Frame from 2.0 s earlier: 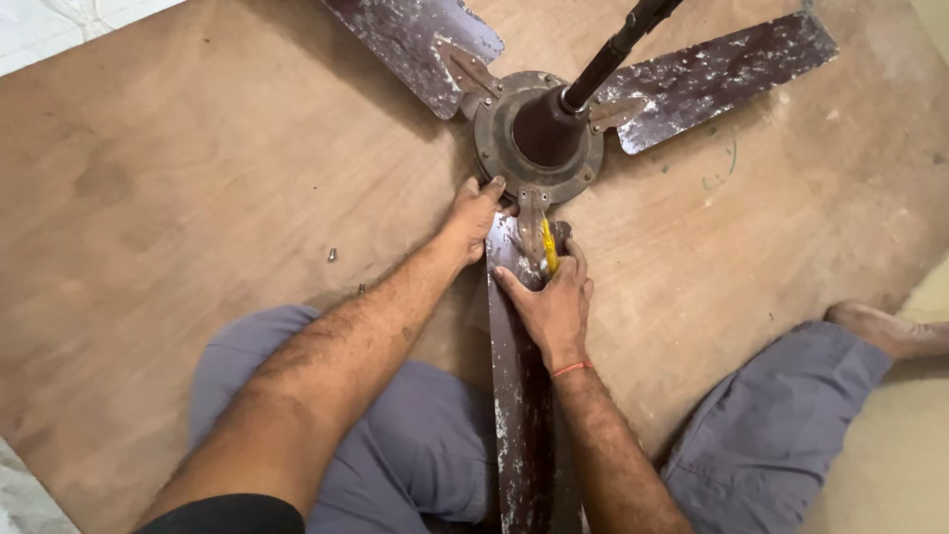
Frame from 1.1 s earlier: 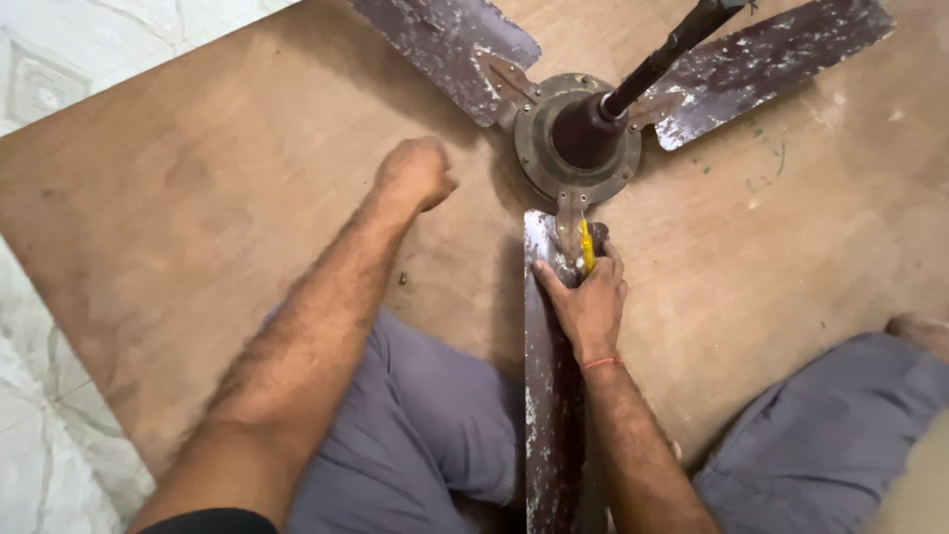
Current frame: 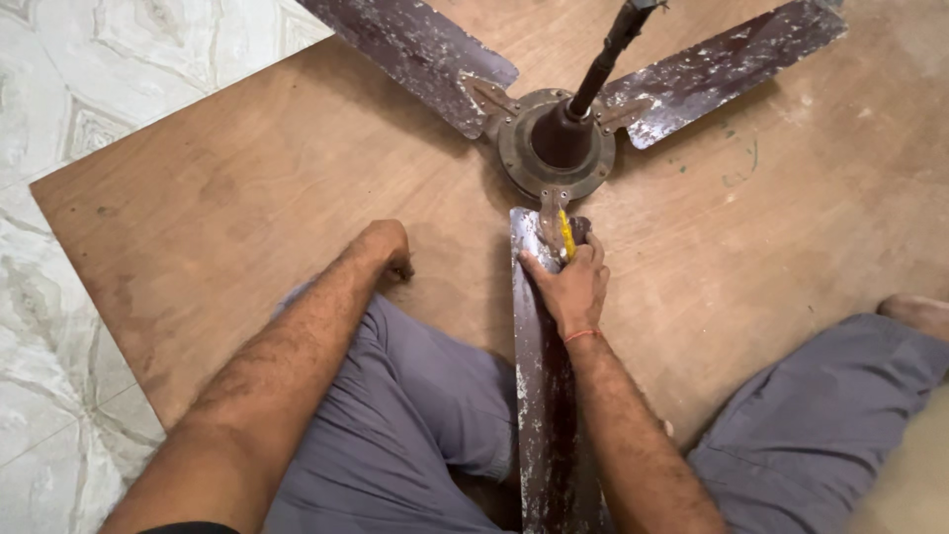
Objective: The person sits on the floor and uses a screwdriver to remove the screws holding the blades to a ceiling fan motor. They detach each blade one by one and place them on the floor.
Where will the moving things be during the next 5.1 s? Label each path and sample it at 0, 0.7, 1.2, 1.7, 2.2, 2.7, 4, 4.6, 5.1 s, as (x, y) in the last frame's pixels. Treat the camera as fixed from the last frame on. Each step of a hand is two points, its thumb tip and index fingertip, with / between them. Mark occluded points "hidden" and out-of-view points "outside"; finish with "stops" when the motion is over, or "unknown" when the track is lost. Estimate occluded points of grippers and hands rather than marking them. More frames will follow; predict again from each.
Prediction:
yellow screwdriver: (566, 233) (564, 232) (565, 229) (563, 224) (589, 227) (585, 225) (587, 229) (633, 264) (628, 258)
chipped brown fan blade: (547, 366) (544, 361) (545, 356) (545, 342) (548, 333) (550, 332) (551, 336) stops
small metal screw: (406, 277) (429, 240) (446, 212) stops
left hand: (394, 274)/(384, 270) (438, 219)/(428, 214) (436, 188)/(423, 192) (526, 183)/(529, 191) (529, 188)/(532, 189) (535, 187)/(531, 189) (544, 194)/(537, 200) stops
right hand: (523, 256)/(582, 244) (521, 256)/(574, 246) (522, 256)/(577, 247) (523, 254)/(575, 242) (550, 248)/(587, 257) (551, 246)/(581, 258) (553, 246)/(582, 262) (630, 285)/(652, 293) (563, 214)/(567, 190)

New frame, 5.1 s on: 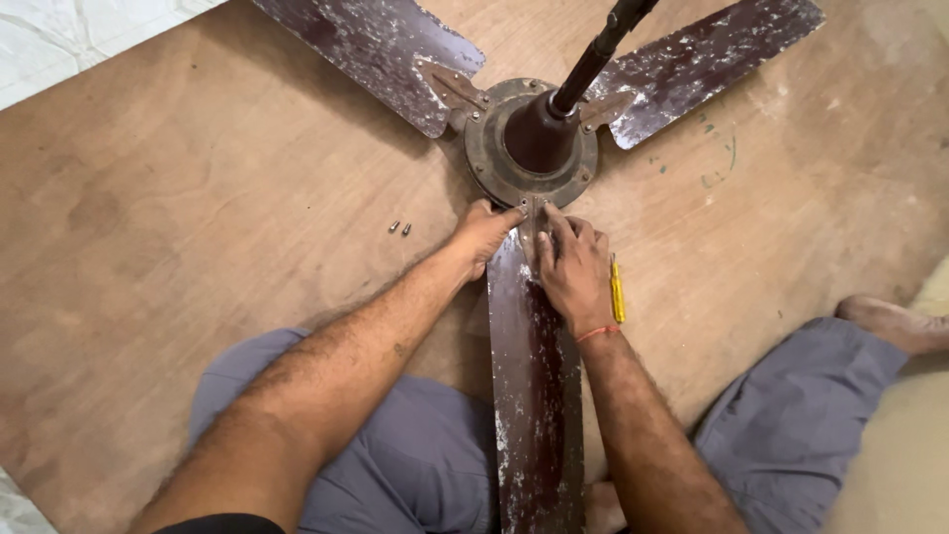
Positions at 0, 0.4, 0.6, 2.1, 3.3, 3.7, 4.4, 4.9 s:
small metal screw: (394, 227) (394, 227) hidden (527, 199) hidden hidden hidden hidden
left hand: (524, 208)/(509, 209) (514, 205)/(506, 199) (418, 206)/(402, 190) (523, 197)/(528, 197) (516, 191)/(523, 207) (508, 187)/(499, 200) (517, 196)/(520, 211) (518, 198)/(509, 208)
right hand: (545, 237)/(550, 207) (541, 237)/(547, 208) (543, 237)/(548, 207) (532, 223)/(539, 202) (543, 226)/(546, 218) (567, 250)/(569, 248) (564, 252)/(572, 246) (558, 206)/(555, 201)

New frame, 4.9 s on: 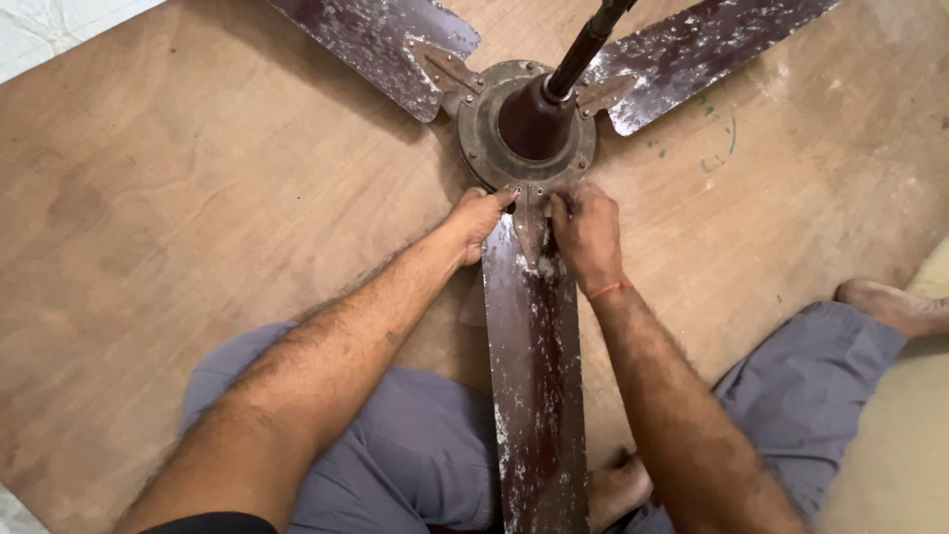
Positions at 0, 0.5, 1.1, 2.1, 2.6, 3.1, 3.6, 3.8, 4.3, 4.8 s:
right hand: (556, 197)/(552, 191) (548, 187)/(543, 185) (544, 194)/(539, 185) (532, 176)/(552, 185) (536, 182)/(557, 188) (562, 184)/(570, 194) (569, 267)/(580, 240) (568, 266)/(578, 240) (569, 264)/(581, 242) (535, 243)/(547, 215)

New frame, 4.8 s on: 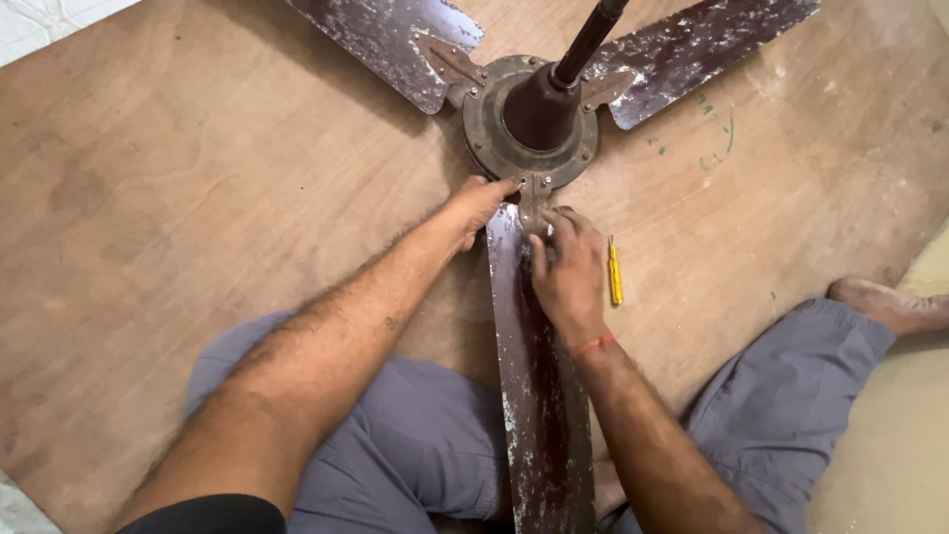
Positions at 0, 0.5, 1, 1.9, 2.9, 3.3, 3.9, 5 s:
left hand: (515, 182)/(514, 201) (509, 175)/(494, 200) (497, 166)/(496, 181) (500, 161)/(515, 184) (516, 181)/(510, 186) (516, 182)/(509, 188) (520, 183)/(506, 191) (520, 183)/(514, 190)
right hand: (535, 240)/(547, 212) (504, 193)/(523, 156) (490, 200)/(515, 180) (518, 181)/(529, 178) (536, 179)/(546, 169) (530, 183)/(537, 171) (531, 184)/(534, 174) (520, 181)/(535, 178)

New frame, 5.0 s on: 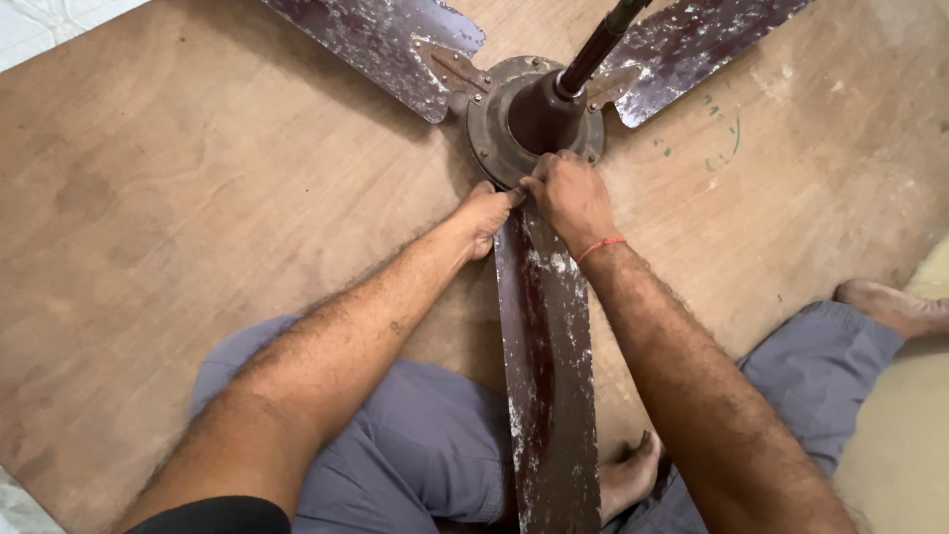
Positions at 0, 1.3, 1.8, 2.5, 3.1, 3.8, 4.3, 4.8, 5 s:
yellow screwdriver: hidden hidden (616, 264) (556, 188) (542, 187) (545, 180) stops
right hand: (525, 183)/(541, 180) (575, 165)/(578, 167) (614, 268)/(627, 275) (568, 188)/(564, 177) (554, 181)/(574, 186) (553, 164)/(574, 166) (560, 164)/(574, 156) (550, 165)/(579, 171) (563, 162)/(574, 155)

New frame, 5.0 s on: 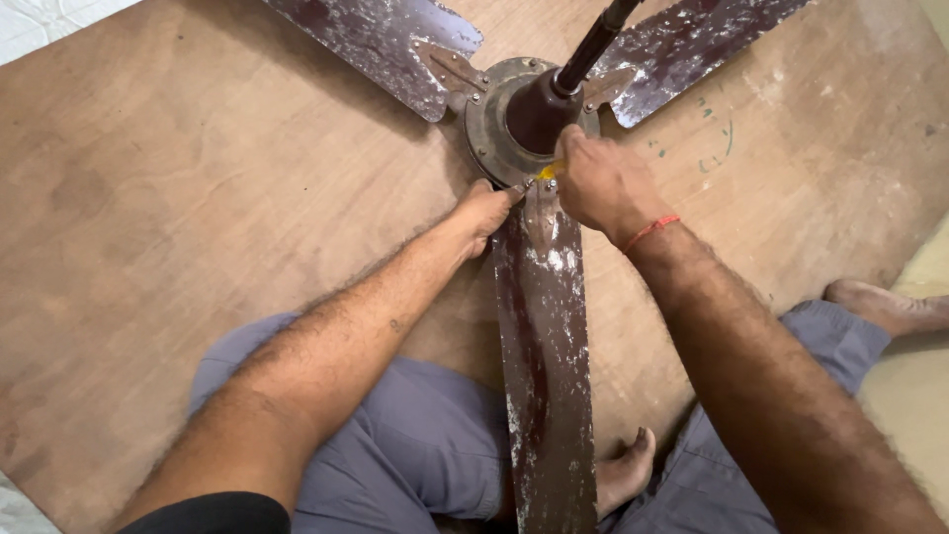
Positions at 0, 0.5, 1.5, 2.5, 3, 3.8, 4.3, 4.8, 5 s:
yellow screwdriver: (550, 172) (540, 177) (550, 173) (546, 176) (539, 176) (544, 173) (539, 172) (575, 181) (579, 182)
right hand: (561, 160)/(571, 153) (550, 167)/(573, 167) (552, 167)/(564, 149) (555, 161)/(571, 163) (547, 170)/(571, 162) (557, 169)/(567, 163) (547, 160)/(568, 177) (594, 182)/(587, 173) (596, 183)/(591, 174)

